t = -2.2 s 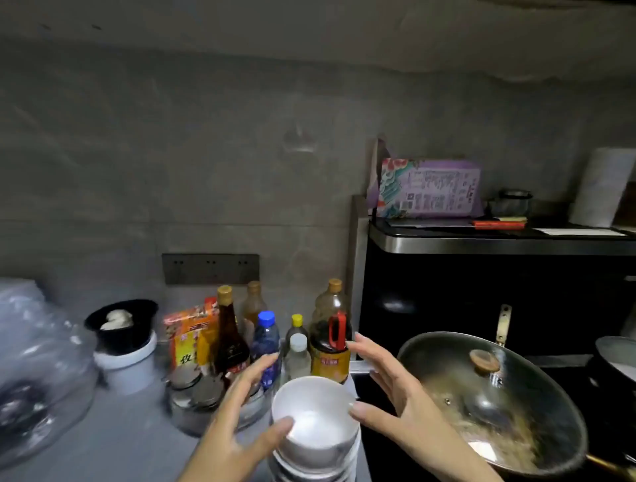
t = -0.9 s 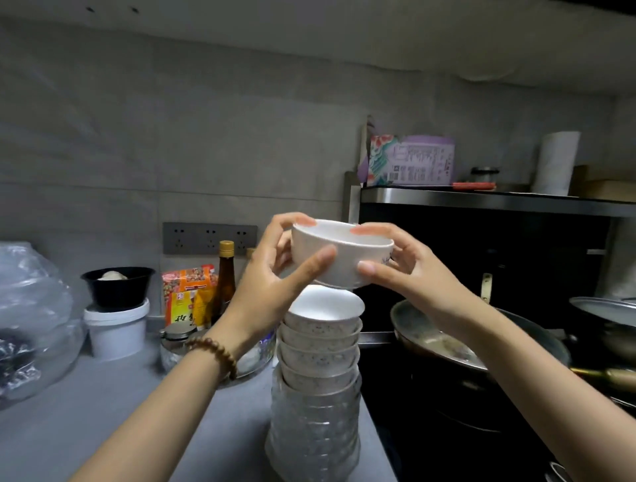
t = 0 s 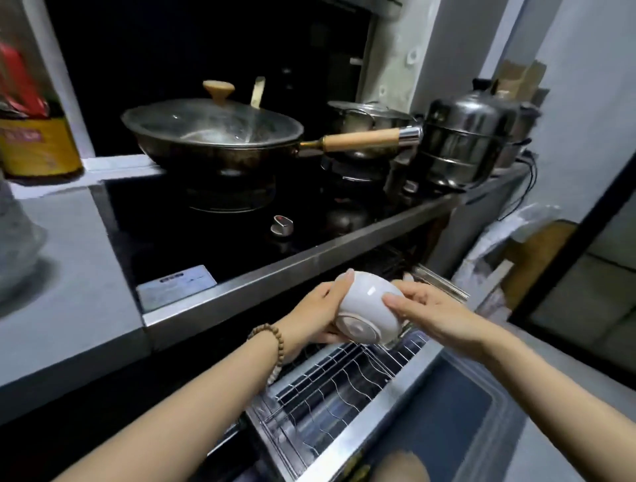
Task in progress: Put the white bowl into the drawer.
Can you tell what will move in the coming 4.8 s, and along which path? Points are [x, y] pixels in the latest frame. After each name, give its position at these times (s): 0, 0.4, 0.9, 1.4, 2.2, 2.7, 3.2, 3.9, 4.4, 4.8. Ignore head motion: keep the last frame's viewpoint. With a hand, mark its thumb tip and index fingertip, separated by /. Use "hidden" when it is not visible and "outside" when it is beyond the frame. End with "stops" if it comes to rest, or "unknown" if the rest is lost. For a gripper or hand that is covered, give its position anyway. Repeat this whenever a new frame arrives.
white bowl with blue pattern: [368, 308] [349, 320] [333, 336] [334, 336] stops
left hand: [354, 268]/[362, 287] [346, 307]/[337, 314] [328, 328]/[317, 330] [334, 334]/[318, 328] [345, 313]/[337, 303] [174, 93]/[184, 59] unknown
right hand: [379, 295]/[366, 302] [352, 304]/[344, 308] [332, 323]/[326, 326] [338, 329]/[335, 333] [376, 296]/[374, 282] [249, 132]/[248, 79] outside outside outside outside

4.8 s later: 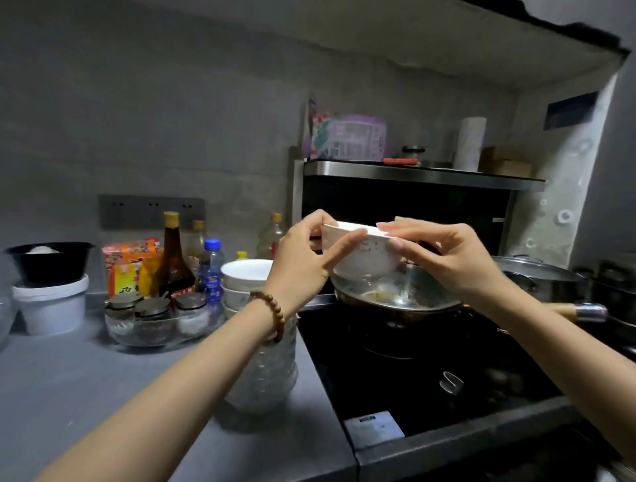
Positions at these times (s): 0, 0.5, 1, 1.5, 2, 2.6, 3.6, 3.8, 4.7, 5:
white bowl with floral rim: [362, 250] [577, 422] outside outside outside outside outside stops
left hand: [363, 230]/[340, 242] [571, 397]/[531, 379] outside outside outside outside [456, 334]/[431, 260] [360, 304]/[342, 236] [255, 282]/[250, 281] [256, 274]/[247, 274]
right hand: [393, 245]/[376, 232] [614, 413]/[582, 402] outside outside outside outside [489, 358]/[474, 300] [398, 322]/[390, 268] [271, 281]/[269, 285] [272, 275]/[268, 278]

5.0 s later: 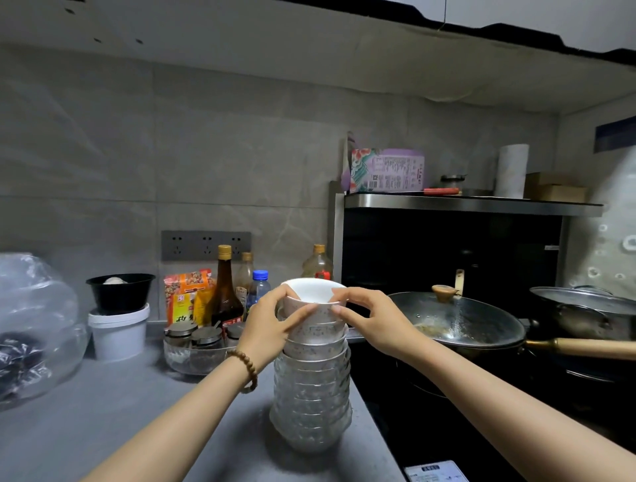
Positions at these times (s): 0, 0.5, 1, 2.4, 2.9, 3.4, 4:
white bowl with floral rim: [313, 300] [421, 333] outside outside outside outside outside
left hand: [315, 304]/[304, 304] [415, 315]/[397, 319] outside/[610, 463] outside outside outside outside/[613, 458]
right hand: [329, 306]/[326, 309] [444, 321]/[428, 325] outside outside outside outside outside

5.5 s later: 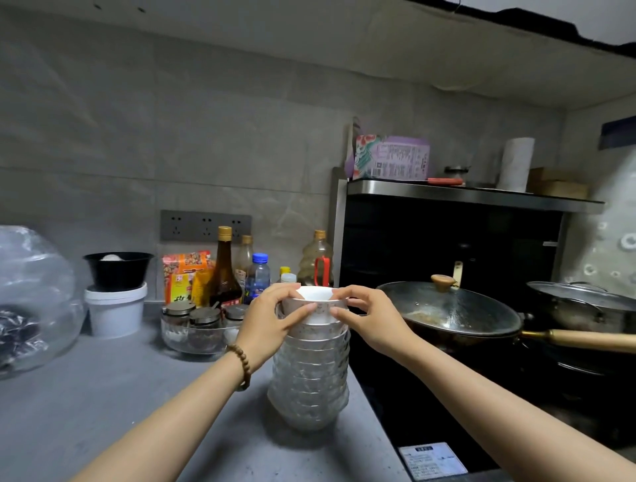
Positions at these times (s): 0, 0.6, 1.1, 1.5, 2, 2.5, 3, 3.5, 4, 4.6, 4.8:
white bowl with floral rim: [313, 305] [421, 331] outside outside outside outside outside outside outside stops
left hand: [314, 306]/[309, 299] [412, 300]/[400, 320] outside outside outside outside outside outside outside [481, 370]/[460, 319] [389, 325]/[374, 287]
right hand: [328, 307]/[327, 301] [448, 318]/[435, 319] outside outside outside outside outside outside outside [541, 404]/[514, 363] [451, 365]/[441, 331]

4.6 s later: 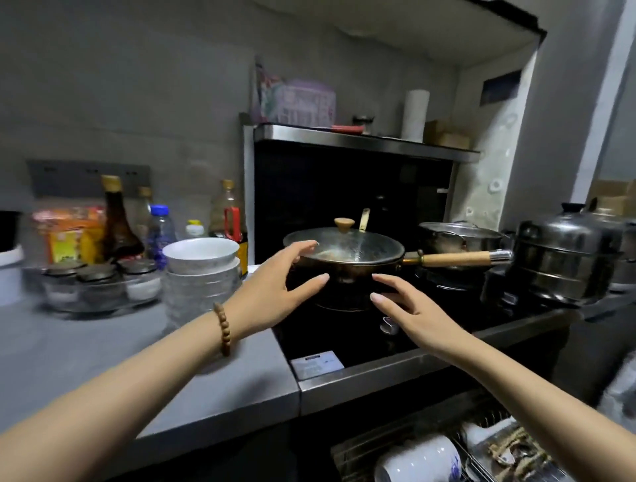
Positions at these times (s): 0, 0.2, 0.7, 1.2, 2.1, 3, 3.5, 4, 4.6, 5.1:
white bowl with floral rim: [201, 255] [201, 255] [204, 256] [205, 254] [380, 318] [402, 457] [388, 474] [385, 479] [385, 478] [387, 474]
left hand: [327, 275]/[320, 239] [255, 248]/[247, 218] [192, 259]/[185, 239] [196, 254]/[185, 254] [372, 289]/[363, 302] [402, 441]/[397, 457] [389, 455]/[375, 460] [386, 464]/[363, 458] [385, 467]/[366, 457] [384, 464]/[362, 451]
right hand: [373, 296]/[367, 273] [312, 278]/[313, 254] [217, 260]/[220, 240] [216, 260]/[217, 247] [395, 307]/[389, 318] [414, 443]/[406, 451] [398, 467]/[401, 472] [397, 481]/outside [394, 479]/outside [401, 474]/[411, 474]

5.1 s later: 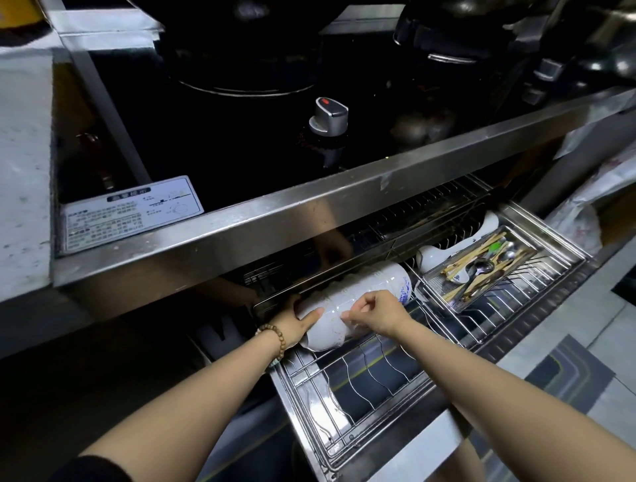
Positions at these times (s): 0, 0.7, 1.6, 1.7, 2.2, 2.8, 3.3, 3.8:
white bowl with floral rim: outside outside outside outside outside hidden [325, 285] [352, 355]
left hand: [322, 309]/[299, 293] [408, 208]/[395, 143] unknown
right hand: [341, 317]/[353, 318] [481, 215]/[490, 143] unknown

